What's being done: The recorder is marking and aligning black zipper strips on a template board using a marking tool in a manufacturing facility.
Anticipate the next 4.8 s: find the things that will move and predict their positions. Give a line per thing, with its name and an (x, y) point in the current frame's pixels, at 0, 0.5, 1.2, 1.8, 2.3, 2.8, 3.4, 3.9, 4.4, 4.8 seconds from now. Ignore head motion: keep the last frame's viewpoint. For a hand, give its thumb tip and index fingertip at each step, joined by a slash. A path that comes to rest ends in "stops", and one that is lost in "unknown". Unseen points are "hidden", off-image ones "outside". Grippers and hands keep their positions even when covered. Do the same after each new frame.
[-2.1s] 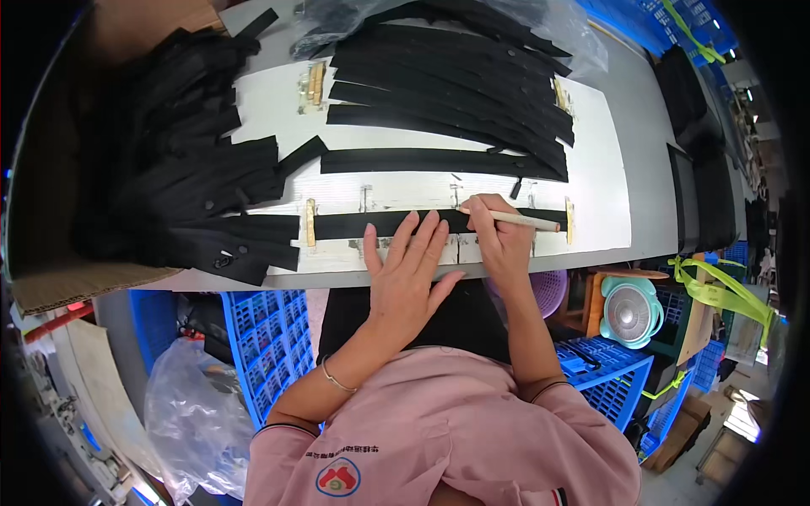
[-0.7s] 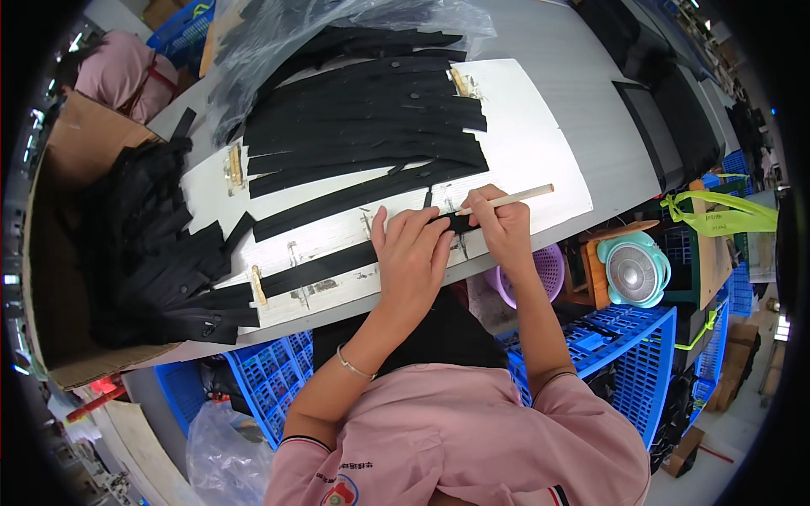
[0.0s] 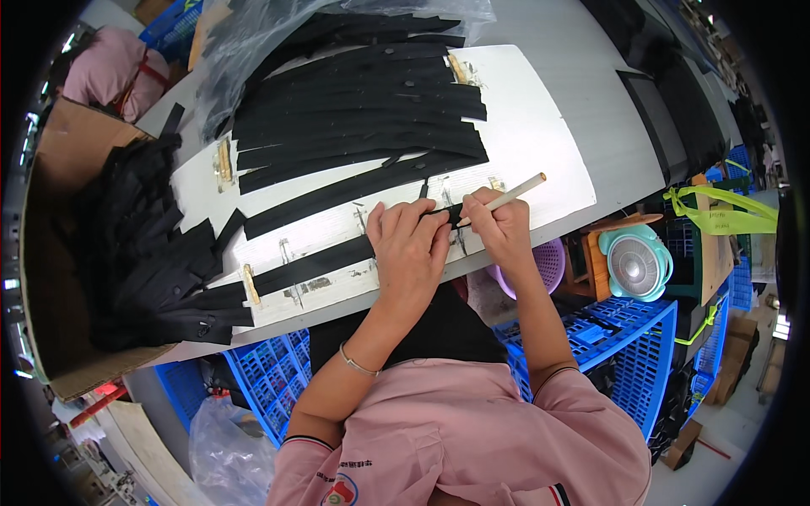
white marking pencil: (502, 199) (519, 205) (442, 174) (413, 274) (481, 258) (512, 257) (447, 272) (345, 248) (344, 252) (340, 255)
black zipper strip: (364, 248) (360, 248) (347, 170) (356, 173) stops
black zipper strip: hidden hidden (272, 254) (293, 249) (349, 241) (370, 243) stops
left hand: (443, 230)/(443, 218) (318, 233)/(320, 209) (347, 254)/(346, 233) (377, 255)/(369, 222) (336, 274)/(332, 256) (338, 297)/(307, 269) (321, 301)/(288, 273) (328, 301)/(292, 274) stops
right hand: (467, 201)/(466, 215) (479, 194)/(468, 205) (413, 174)/(432, 149) (402, 257)/(392, 243) (464, 238)/(461, 224) (500, 231)/(500, 216) (402, 245)/(387, 228) (307, 254)/(309, 253) (310, 261)/(314, 264) (307, 268)/(313, 273)

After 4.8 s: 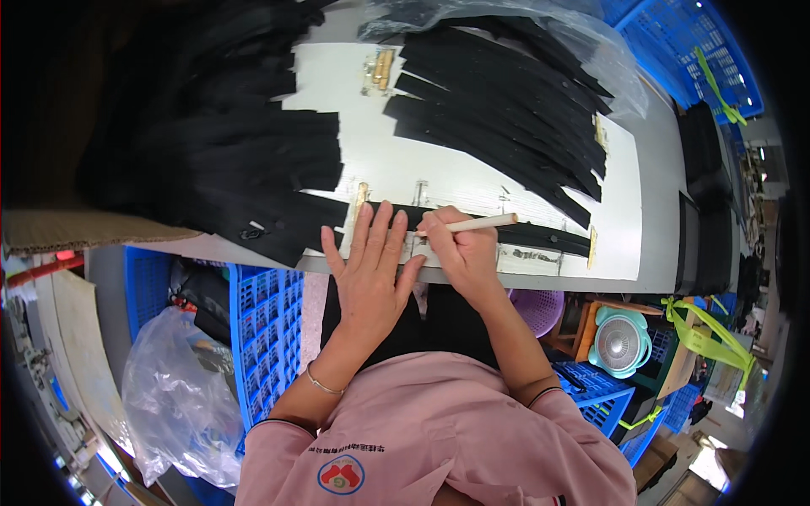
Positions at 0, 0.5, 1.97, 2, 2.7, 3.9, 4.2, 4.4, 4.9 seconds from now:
white marking pencil: (468, 224) (526, 272) (542, 244) (543, 243) (587, 254) (588, 247) (588, 242) (601, 255) (601, 249)
black zipper strip: (483, 230) (483, 230) (483, 230) (483, 230) (483, 230) (483, 230) (483, 230) (483, 223) (497, 152)
left hand: (416, 260)/(398, 219) (409, 261)/(393, 219) (482, 239)/(486, 232) (481, 238)/(486, 232) (477, 238)/(483, 231) (540, 243)/(545, 235) (535, 242)/(544, 229) (513, 241)/(550, 208) (504, 204)/(520, 170)
right hand: (428, 219)/(424, 227) (499, 237)/(502, 225) (509, 224)/(506, 229) (510, 225)/(506, 232) (559, 234)/(547, 239) (570, 232)/(560, 238) (565, 236)/(557, 245) (584, 239)/(567, 251) (586, 231)/(568, 239)

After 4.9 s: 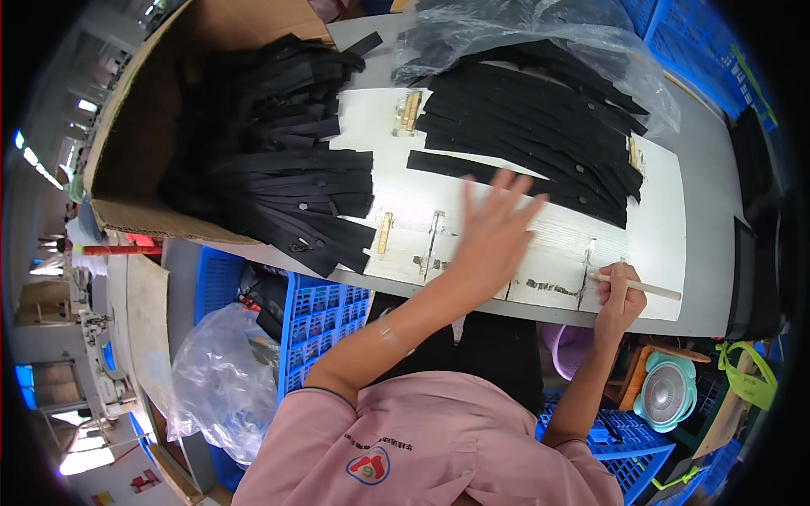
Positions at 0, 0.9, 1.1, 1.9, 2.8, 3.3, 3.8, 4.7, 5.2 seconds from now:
white marking pencil: (635, 285) (635, 283) (634, 283) (595, 332) (606, 332) (608, 330) (514, 254) (492, 250) (498, 253)
black zipper strip: hidden hidden (290, 219) (500, 256) stops
left hand: (527, 234)/(541, 200) (326, 251)/(336, 222) (332, 234)/(336, 219) (502, 271)/(512, 253) (434, 278)/(421, 237) (428, 276)/(426, 240) stops
right hand: (618, 265)/(602, 273) (614, 264)/(600, 270) (613, 262)/(599, 269) (599, 303)/(612, 282) (609, 303)/(620, 286) (611, 302)/(620, 285) (475, 238)/(469, 233) (455, 242)/(451, 246) (460, 246)/(451, 252)

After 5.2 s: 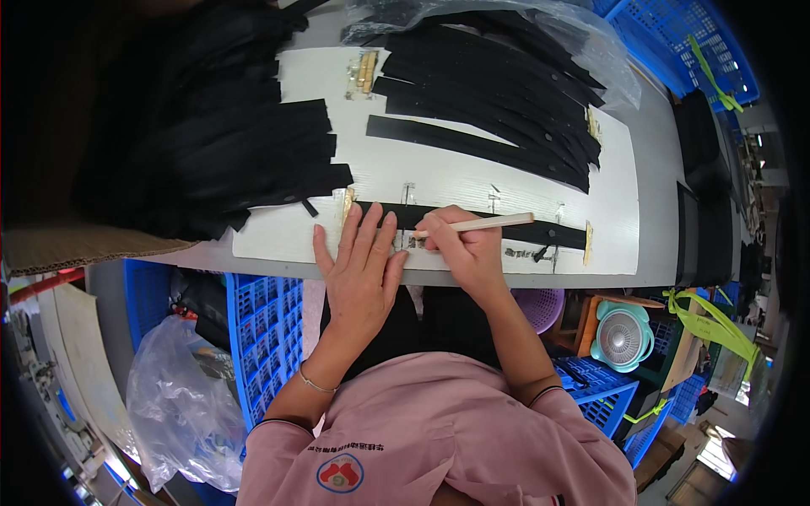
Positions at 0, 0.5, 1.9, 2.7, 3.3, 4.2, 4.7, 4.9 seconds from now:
white marking pencil: (475, 224) (543, 227) (594, 252) (581, 233) (584, 235) (562, 205) (533, 288) (564, 277)
black zipper strip: (473, 223) (473, 223) (473, 223) (473, 223) (473, 223) (472, 157) stops
black zipper strip: hidden hidden hidden hidden hidden (365, 225) (425, 226) (469, 225)
left hand: (398, 254)/(392, 218) (400, 256)/(393, 217) (461, 252)/(471, 226) (538, 237)/(541, 229) (538, 237)/(541, 226) (469, 224)/(469, 217) (498, 248)/(507, 222) (469, 266)/(467, 230)
right hand: (434, 220)/(421, 226) (515, 212)/(500, 216) (567, 233)/(551, 237) (563, 218)/(552, 224) (563, 226)/(554, 236) (545, 190)/(558, 181) (522, 263)/(539, 241) (552, 260)/(567, 238)

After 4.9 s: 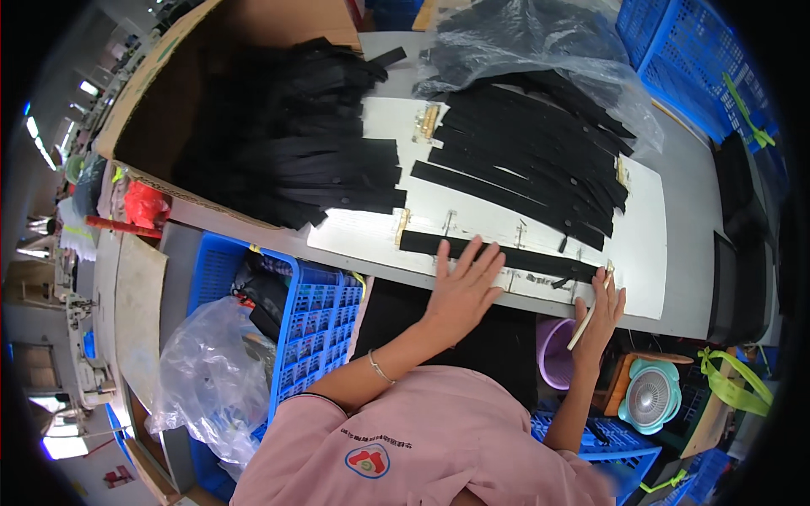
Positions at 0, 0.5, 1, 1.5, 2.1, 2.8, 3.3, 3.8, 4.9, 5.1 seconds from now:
white marking pencil: (587, 316) (588, 327) (540, 270) (494, 250) (491, 251) (559, 258) (555, 267) (550, 262) (609, 280) (605, 279)
left hand: (497, 290)/(498, 258) (448, 277)/(441, 236) (447, 280)/(431, 236) unknown
right hand: (578, 300)/(592, 279) (584, 303)/(594, 289) (518, 253)/(507, 244) (463, 237)/(459, 237) (461, 244)/(457, 249) (535, 243)/(524, 251) (532, 249)/(523, 256) (527, 250)/(522, 260) (592, 262)/(580, 269) (589, 263)/(579, 269)

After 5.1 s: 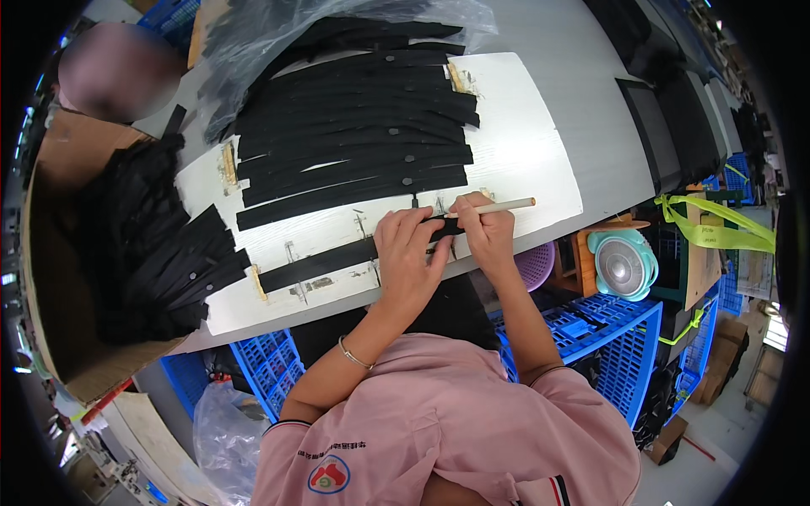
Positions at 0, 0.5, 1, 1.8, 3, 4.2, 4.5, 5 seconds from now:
white marking pencil: (490, 207) (496, 214) (481, 217) (449, 207) (471, 268) (353, 249) (347, 249) (347, 254)
black zipper strip: (367, 250) (367, 250) (367, 250) (349, 231) (349, 181) stops
left hand: (445, 241)/(441, 226) (440, 238)/(438, 227) (440, 237)/(436, 226) (234, 245)/(207, 234) (383, 272)/(375, 244) (334, 293)/(299, 267) stops
right hand: (462, 201)/(455, 210) (461, 207)/(457, 217) (452, 214)/(454, 229) (414, 220)/(432, 181) (457, 249)/(464, 231) (322, 254)/(314, 251) (314, 254)/(314, 251) (316, 263)/(318, 265)

